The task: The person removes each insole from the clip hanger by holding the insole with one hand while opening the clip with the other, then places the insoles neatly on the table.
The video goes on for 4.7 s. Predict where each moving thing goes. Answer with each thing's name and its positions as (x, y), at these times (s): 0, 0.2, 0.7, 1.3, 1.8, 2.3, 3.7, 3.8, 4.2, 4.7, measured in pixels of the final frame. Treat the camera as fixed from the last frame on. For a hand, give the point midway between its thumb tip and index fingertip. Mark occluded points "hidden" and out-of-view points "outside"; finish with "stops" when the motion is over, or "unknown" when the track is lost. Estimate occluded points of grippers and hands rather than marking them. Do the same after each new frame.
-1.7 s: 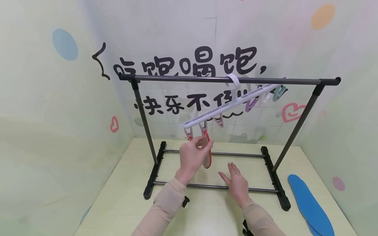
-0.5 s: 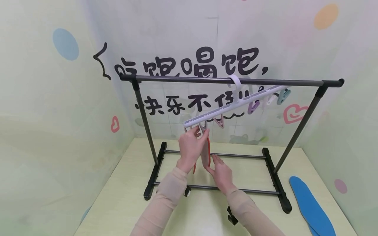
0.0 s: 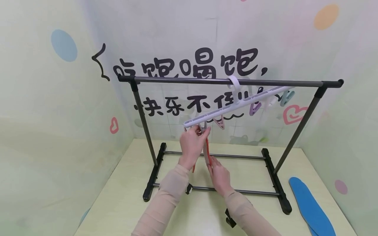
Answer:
red patterned insole: (207, 152) (208, 152) (208, 155) (208, 157) (213, 157) (221, 159) (234, 164) (236, 163) (244, 167) (260, 174)
left hand: (202, 129) (202, 130) (202, 131) (201, 130) (202, 131) (202, 131) (205, 146) (206, 149) (209, 152) (211, 153)
right hand: (203, 161) (203, 161) (203, 163) (204, 163) (208, 165) (221, 170) (237, 177) (239, 177) (249, 180) (266, 188)

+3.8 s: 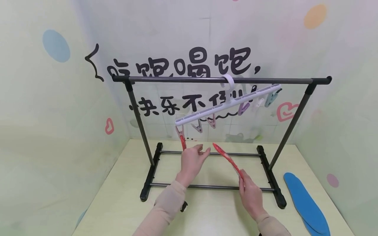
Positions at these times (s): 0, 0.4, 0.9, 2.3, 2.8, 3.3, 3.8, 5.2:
red patterned insole: (229, 159) (238, 163) (254, 169) (307, 185) (306, 187) (303, 189) (303, 197) (305, 201)
left hand: (202, 147) (204, 151) (207, 151) (207, 153) (210, 156) (209, 158) (208, 158) (205, 162)
right hand: (235, 174) (244, 177) (262, 184) (318, 205) (313, 204) (308, 205) (302, 208) (244, 178)

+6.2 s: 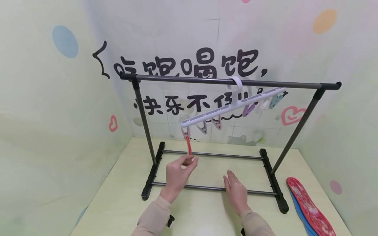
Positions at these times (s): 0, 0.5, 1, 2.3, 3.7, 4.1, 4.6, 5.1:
red patterned insole: (190, 149) (190, 149) (190, 149) (190, 149) (194, 156) (198, 156) (201, 165) (213, 166)
left hand: (191, 158) (179, 149) (178, 142) (185, 133) (185, 130) (184, 129) (182, 129) (180, 130)
right hand: (221, 174) (213, 173) (203, 170) (186, 168) (191, 167) (196, 170) (211, 169) (222, 170)

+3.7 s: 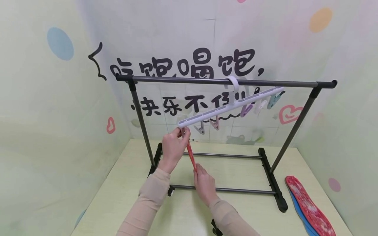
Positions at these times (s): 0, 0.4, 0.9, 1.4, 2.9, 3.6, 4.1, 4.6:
red patterned insole: (191, 157) (195, 157) (199, 166) (210, 166) (233, 166) (246, 175) (267, 179) (298, 189)
left hand: (182, 131) (181, 130) (179, 129) (177, 131) (184, 141) (189, 151) (190, 153) (192, 157)
right hand: (190, 167) (195, 170) (209, 169) (220, 170) (241, 178) (254, 185) (278, 192) (311, 204)

